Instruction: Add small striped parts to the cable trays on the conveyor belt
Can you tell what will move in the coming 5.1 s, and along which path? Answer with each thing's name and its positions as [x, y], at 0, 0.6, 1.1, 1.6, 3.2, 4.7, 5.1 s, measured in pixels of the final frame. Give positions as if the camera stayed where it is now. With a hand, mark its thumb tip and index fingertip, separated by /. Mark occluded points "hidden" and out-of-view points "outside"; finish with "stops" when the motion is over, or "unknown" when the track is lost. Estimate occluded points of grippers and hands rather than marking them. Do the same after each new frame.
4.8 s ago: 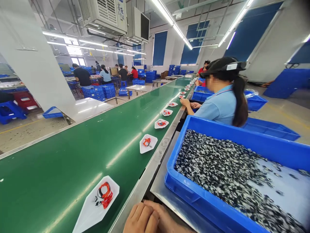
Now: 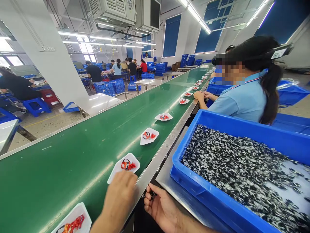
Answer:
left hand: [138, 183]/[140, 181] [159, 199]/[157, 195] [159, 200]/[161, 201] [138, 171]/[139, 171] [158, 205]/[158, 203] [157, 197]/[159, 189] [158, 192]/[161, 185]
right hand: [150, 183]/[149, 190] [150, 185]/[149, 187] [152, 183]/[154, 188] [150, 184]/[151, 189] [150, 186]/[149, 190] [154, 180]/[149, 185] [155, 178]/[150, 186]

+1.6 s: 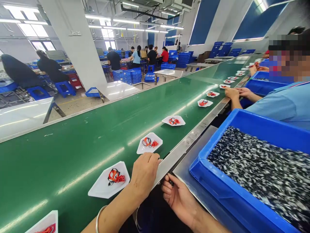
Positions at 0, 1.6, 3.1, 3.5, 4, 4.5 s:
left hand: [159, 159]/[159, 160] [176, 195]/[176, 194] [174, 188]/[178, 181] [178, 184]/[182, 178] [172, 173]/[168, 169] [168, 166]/[164, 163]
right hand: [168, 174]/[168, 179] [169, 176]/[167, 179] [173, 171]/[167, 175] [174, 170]/[168, 176] [172, 170]/[167, 177] [171, 172]/[167, 178]

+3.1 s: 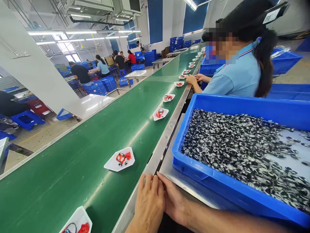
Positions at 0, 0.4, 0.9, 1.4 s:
left hand: [161, 190]/[163, 182] [161, 187]/[164, 179] [153, 178]/[151, 175] [148, 172]/[146, 169]

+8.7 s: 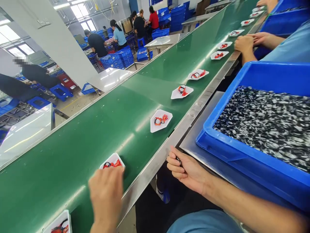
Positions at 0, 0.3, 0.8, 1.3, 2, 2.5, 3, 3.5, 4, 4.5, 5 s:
handful of small black-and-white striped parts: [178, 160] [179, 160] [181, 160] [181, 160] [182, 161] hidden hidden hidden hidden hidden [185, 161]
left hand: [125, 174]/[127, 171] [182, 170]/[182, 163] [184, 171]/[190, 167] [150, 144]/[151, 145] [157, 164]/[163, 158] [189, 170]/[189, 164] [166, 146]/[169, 142] [145, 132]/[145, 135] [186, 163]/[187, 157] [188, 164]/[191, 159] [187, 161]/[191, 158]
right hand: [171, 146]/[173, 157] [170, 149]/[169, 153] [173, 149]/[173, 152] [175, 142]/[177, 152] [173, 144]/[177, 157] unknown

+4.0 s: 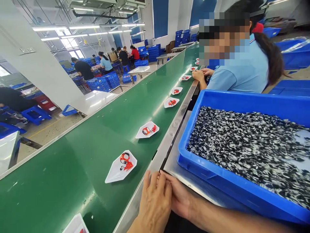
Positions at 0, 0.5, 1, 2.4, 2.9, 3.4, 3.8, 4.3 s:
small striped part: hidden hidden hidden hidden [116, 172] [91, 205] stops
left hand: [170, 190]/[171, 182] [170, 192]/[174, 185] [169, 189]/[173, 184] [162, 185]/[167, 182] [114, 166]/[113, 173] [162, 185]/[163, 177] [165, 185]/[164, 181] [136, 159]/[134, 161]
right hand: [160, 172]/[158, 178] [161, 173]/[158, 177] [162, 172]/[160, 176] [160, 173]/[162, 178] [160, 174]/[158, 181] [159, 174]/[162, 187] [159, 173]/[153, 182] [161, 170]/[153, 175]

